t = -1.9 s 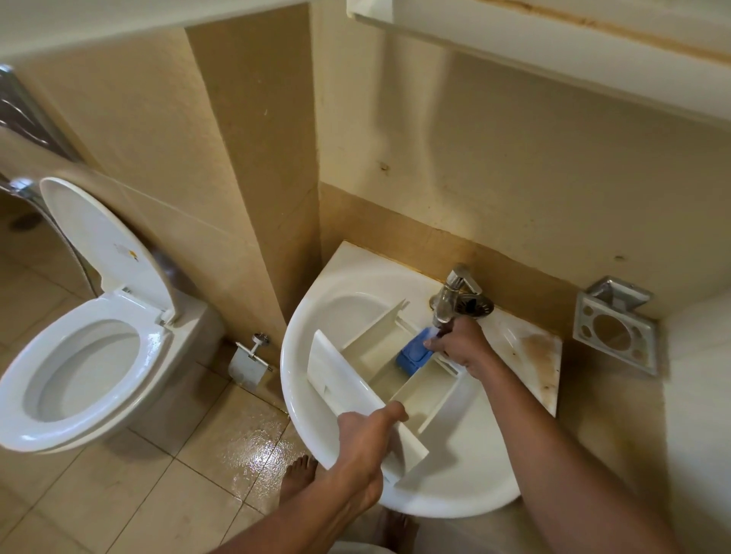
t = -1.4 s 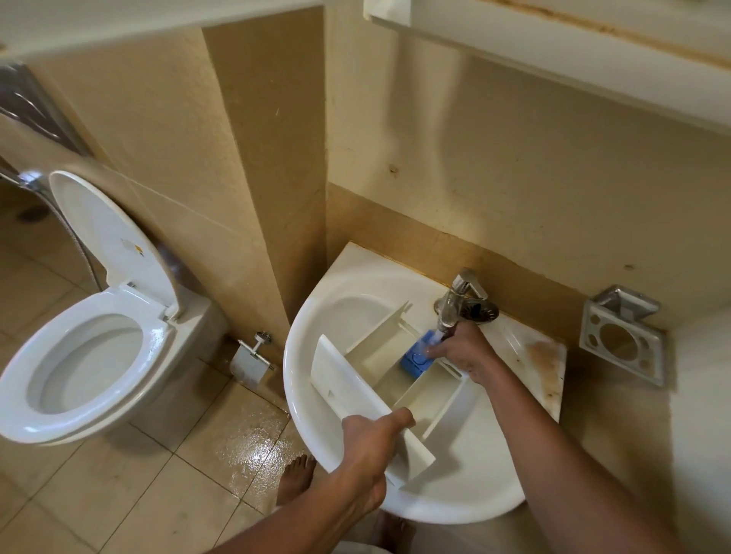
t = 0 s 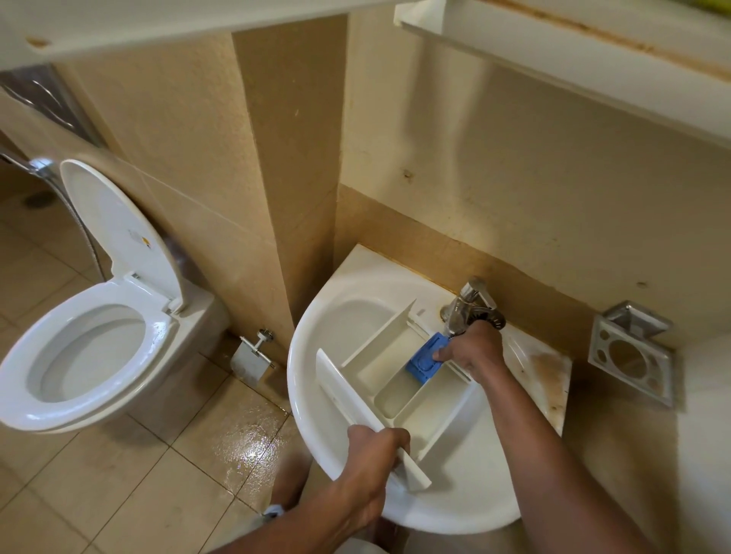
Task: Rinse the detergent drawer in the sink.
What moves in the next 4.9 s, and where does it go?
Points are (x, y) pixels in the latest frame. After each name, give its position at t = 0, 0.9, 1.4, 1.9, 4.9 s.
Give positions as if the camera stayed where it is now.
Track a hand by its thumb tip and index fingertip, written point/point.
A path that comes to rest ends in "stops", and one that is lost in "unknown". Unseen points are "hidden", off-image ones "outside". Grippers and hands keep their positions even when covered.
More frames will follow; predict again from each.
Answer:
white detergent drawer with blue insert: (396, 391) (398, 390) (387, 394) (383, 368) (436, 426)
left hand: (408, 449)/(388, 432) (405, 452)/(393, 435) (403, 447)/(389, 444) (384, 445)/(382, 428) (423, 353)/(430, 389)
right hand: (429, 355)/(456, 340) (430, 357)/(465, 343) (429, 357)/(437, 359) (427, 331)/(441, 318) (486, 357)/(492, 377)

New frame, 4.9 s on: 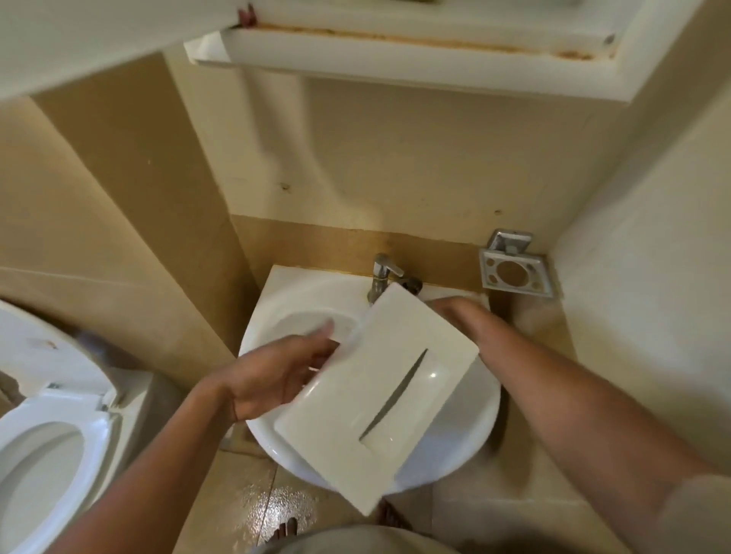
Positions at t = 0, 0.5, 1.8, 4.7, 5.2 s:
white detergent drawer with blue insert: (377, 388) (344, 367) (355, 350) (337, 342) (329, 345)
left hand: (332, 327)/(357, 358) (323, 359)/(322, 342) (330, 339)/(319, 335) (297, 335)/(315, 367) (288, 341)/(307, 358)
right hand: (405, 315)/(413, 329) (406, 322)/(398, 328) (396, 280)/(396, 278) (411, 317)/(403, 312) unknown

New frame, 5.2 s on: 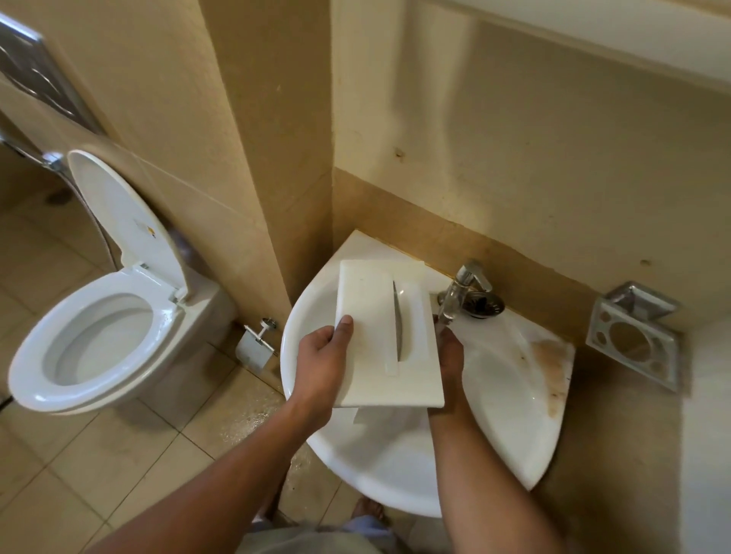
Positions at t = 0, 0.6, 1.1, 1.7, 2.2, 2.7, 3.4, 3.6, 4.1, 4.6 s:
white detergent drawer with blue insert: (386, 337) (392, 336) (423, 331) (399, 347) (379, 367) (407, 416) (393, 373) (399, 366) (419, 376) (414, 386)
left hand: (347, 316)/(359, 340) (370, 325)/(368, 330) (378, 329)/(392, 336) (366, 331)/(374, 339) (337, 357)/(347, 358) (382, 373)/(368, 385) (387, 394)/(389, 374) (389, 402)/(389, 395) (429, 366)/(440, 337) (458, 347)/(437, 345)

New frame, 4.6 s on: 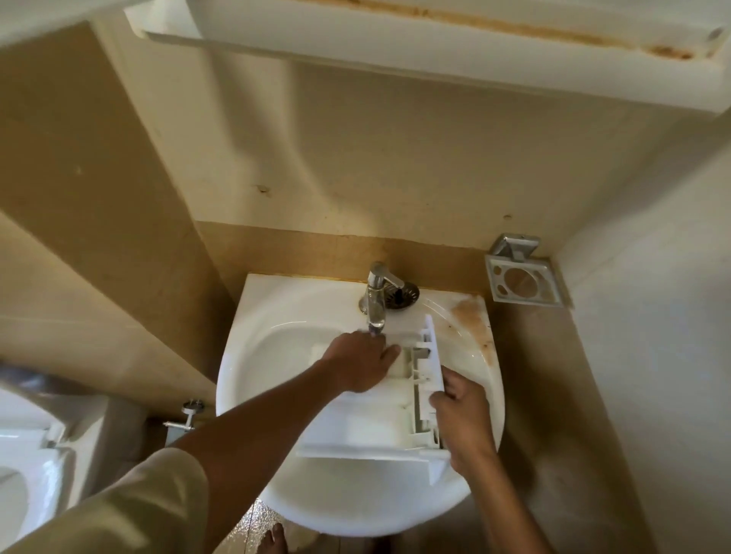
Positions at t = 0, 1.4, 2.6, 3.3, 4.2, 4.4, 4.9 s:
white detergent drawer with blue insert: (375, 406) (396, 398) (405, 413) (417, 411) (395, 380) (375, 384) (349, 402)
left hand: (397, 348)/(377, 352) (374, 367)/(369, 385) (376, 370)/(370, 392) (382, 366)/(380, 385) (357, 357)/(366, 371) (331, 365)/(343, 373) (304, 392)/(327, 405)
right hand: (434, 400)/(415, 367) (420, 359)/(408, 345) (398, 364)/(396, 367) (401, 374)/(388, 361) (430, 347)/(425, 339) (425, 375)/(417, 395) (392, 387)/(384, 400)

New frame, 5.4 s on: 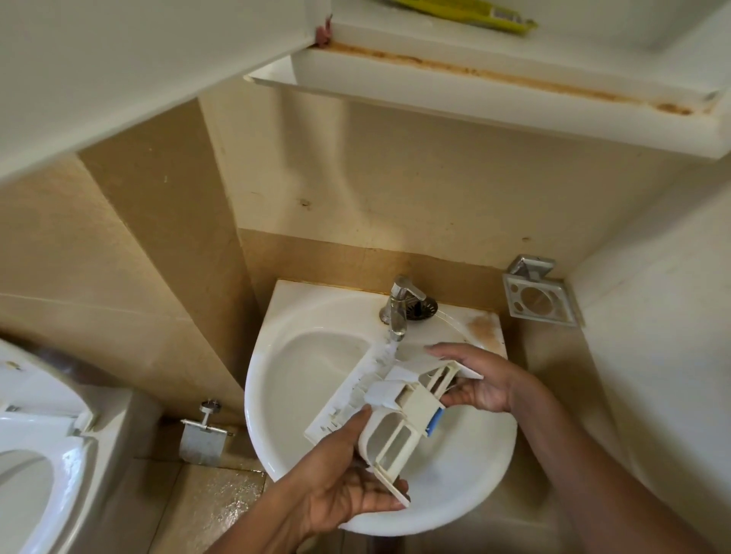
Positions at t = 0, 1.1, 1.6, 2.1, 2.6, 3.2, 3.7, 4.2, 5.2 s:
white detergent drawer with blue insert: (388, 411) (437, 402) (431, 393) (417, 389) (425, 395) (419, 390) (422, 390) (408, 385) (427, 379)
left hand: (379, 412)/(402, 456) (365, 379)/(368, 358) (370, 380)/(375, 353) (366, 380)/(373, 347) (382, 397)/(383, 354) (365, 365)/(370, 371) (353, 385)/(358, 391) (369, 416)/(374, 422) (382, 377)/(374, 352)
right hand: (423, 358)/(424, 361) (426, 385)/(435, 370) (426, 389)/(434, 371) (443, 427)/(428, 364) (458, 432)/(422, 361) (456, 393)/(405, 351) (443, 363)/(542, 369) (390, 336)/(449, 322) (426, 367)/(424, 344)

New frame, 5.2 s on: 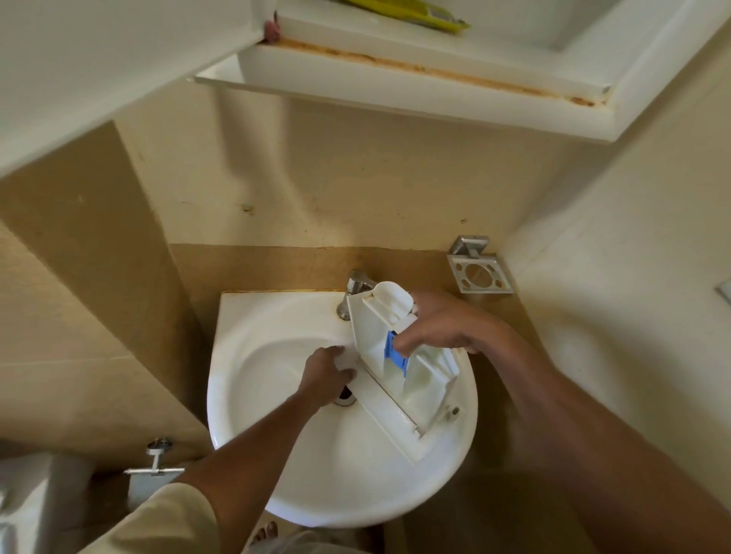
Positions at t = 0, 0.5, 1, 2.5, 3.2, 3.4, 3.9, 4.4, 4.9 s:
white detergent drawer with blue insert: (397, 366) (384, 361) (393, 370) (409, 383) (380, 379) (378, 381) (360, 387) (363, 386) (387, 370)
left hand: (351, 373)/(337, 350) (344, 361)/(340, 370) (349, 341)/(347, 357) (337, 349)/(343, 350) (348, 369)/(332, 319) (342, 363)/(331, 309) (327, 367)/(314, 316) (328, 375)/(304, 331) (331, 364)/(342, 360)
right hand: (402, 355)/(395, 333) (431, 389)/(378, 328) (449, 371)/(393, 331) (458, 382)/(444, 360) (406, 365)/(405, 366) (405, 368)/(405, 369) (386, 384)/(388, 385) (404, 363)/(400, 365) (438, 361)/(435, 326)

